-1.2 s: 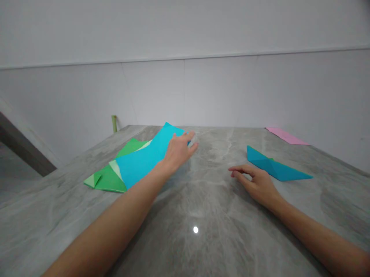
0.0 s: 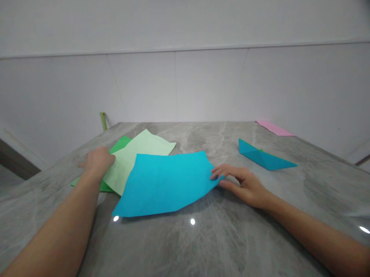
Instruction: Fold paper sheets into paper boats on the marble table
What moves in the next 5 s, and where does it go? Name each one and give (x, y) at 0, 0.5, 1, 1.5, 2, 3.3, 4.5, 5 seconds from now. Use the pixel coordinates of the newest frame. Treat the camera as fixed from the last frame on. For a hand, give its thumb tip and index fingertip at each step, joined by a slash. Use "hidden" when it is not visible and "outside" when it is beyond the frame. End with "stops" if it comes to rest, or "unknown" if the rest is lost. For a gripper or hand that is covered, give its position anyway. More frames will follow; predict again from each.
blue paper sheet: (166, 181) (195, 167) (205, 195) (207, 181) (201, 177) (212, 186) (201, 201) (198, 197)
pale green paper sheet: (113, 163) (120, 161) (125, 164) stops
right hand: (220, 184)/(216, 184) (246, 154)/(243, 162) (241, 150)/(233, 152) (223, 168)/(222, 161) (228, 161)/(228, 149) (227, 165)/(226, 161) (208, 188)/(200, 166) (206, 199)/(198, 177)

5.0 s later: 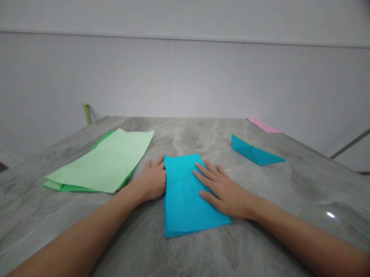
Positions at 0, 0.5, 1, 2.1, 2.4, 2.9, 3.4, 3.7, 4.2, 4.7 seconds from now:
blue paper sheet: (191, 194) (206, 201) (214, 224) (204, 228) (203, 230) (206, 232) (212, 232) (220, 236) (220, 237) (224, 239)
left hand: (175, 183)/(182, 171) (171, 168)/(173, 160) (187, 188)/(194, 174) (193, 194)/(199, 177) (193, 195)/(199, 179) (198, 179)/(198, 187) (201, 175)/(193, 192) (203, 183)/(199, 191) (204, 185)/(197, 194) (204, 187)/(199, 197)
right hand: (199, 195)/(191, 173) (193, 207)/(183, 180) (202, 177)/(198, 169) (207, 177)/(219, 180) (208, 175)/(215, 182) (205, 170)/(205, 172) (207, 173)/(208, 179) (206, 178)/(208, 184) (201, 181)/(204, 190) (201, 183)/(208, 193)

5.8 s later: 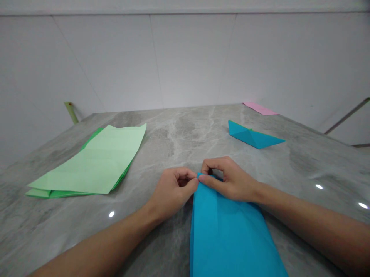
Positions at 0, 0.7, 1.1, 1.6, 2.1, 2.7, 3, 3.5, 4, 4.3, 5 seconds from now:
blue paper sheet: (228, 228) (229, 210) (231, 194) (225, 193) (208, 174) (210, 175) (213, 176) (216, 179) (225, 196) (227, 196) (226, 189)
left hand: (202, 182)/(200, 189) (210, 196)/(200, 205) (214, 245)/(205, 245) (213, 228)/(221, 192) (202, 199)/(188, 162) (202, 199)/(186, 161) (195, 187)/(178, 157) (194, 193)/(188, 163) (199, 214)/(195, 169) (205, 230)/(195, 168) (207, 231)/(199, 170)
right hand: (200, 178)/(207, 182) (211, 149)/(214, 155) (217, 140)/(219, 144) (205, 153)/(201, 144) (201, 178)/(195, 155) (196, 185)/(188, 161) (198, 185)/(191, 161) (201, 180)/(193, 162) (198, 182)/(192, 156) (197, 178)/(190, 155) (197, 172)/(193, 153)

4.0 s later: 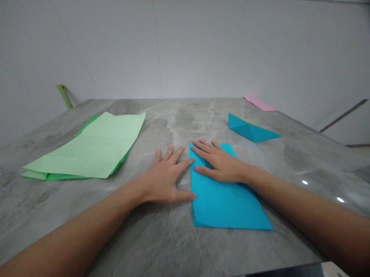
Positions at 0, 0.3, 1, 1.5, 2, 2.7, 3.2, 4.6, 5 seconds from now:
blue paper sheet: (221, 185) (222, 184) (222, 178) (222, 178) (222, 180) (221, 180) (222, 180) (201, 160) (200, 160)
left hand: (195, 199)/(193, 159) (200, 213)/(193, 158) (202, 214)/(197, 159) (203, 218)/(197, 160) (203, 198)/(195, 154) (190, 174)/(191, 162) (186, 168)/(193, 164) unknown
right hand: (195, 171)/(191, 147) (194, 167)/(189, 146) (195, 161)/(192, 144) (197, 158)/(192, 144) (197, 157)/(191, 145) (197, 158)/(191, 147) (197, 159)/(191, 147) (199, 170)/(191, 153) (196, 172)/(190, 152)

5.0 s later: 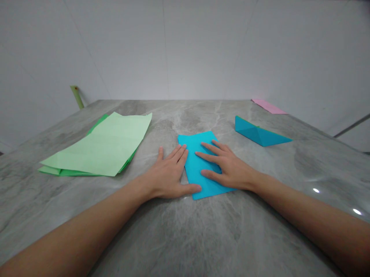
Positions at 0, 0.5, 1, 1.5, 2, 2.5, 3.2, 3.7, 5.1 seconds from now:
left hand: (202, 189)/(190, 151) (196, 195)/(189, 152) (193, 189)/(183, 148) (186, 172)/(176, 144) (185, 172)/(179, 148) (190, 175)/(188, 145) (201, 193)/(190, 152) (201, 190)/(192, 152) (232, 174)/(212, 150)
right hand: (201, 174)/(196, 153) (202, 178)/(196, 155) (206, 201)/(189, 170) unknown

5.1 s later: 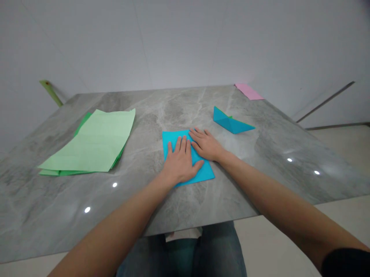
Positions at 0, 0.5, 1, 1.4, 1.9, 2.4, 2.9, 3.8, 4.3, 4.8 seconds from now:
blue paper sheet: (186, 155) (184, 158) (184, 158) (184, 158) (183, 157) (184, 157) (186, 157) (184, 161) (182, 160) (180, 160)
left hand: (204, 160)/(191, 140) (199, 157)/(191, 141) (195, 155)/(193, 141) (198, 155)/(198, 142) (197, 155)/(197, 142) (198, 155)/(197, 142) (208, 172)/(206, 148) (180, 148)/(168, 135) (175, 146)/(175, 135) (176, 145)/(174, 134)
right hand: (192, 142)/(189, 132) (193, 142)/(191, 133) (200, 155)/(194, 144) (207, 171)/(199, 158) (207, 174)/(201, 160) (209, 197)/(205, 179) (218, 210)/(206, 193) (194, 147)/(190, 136) (176, 162)/(177, 147) (157, 184)/(174, 142)

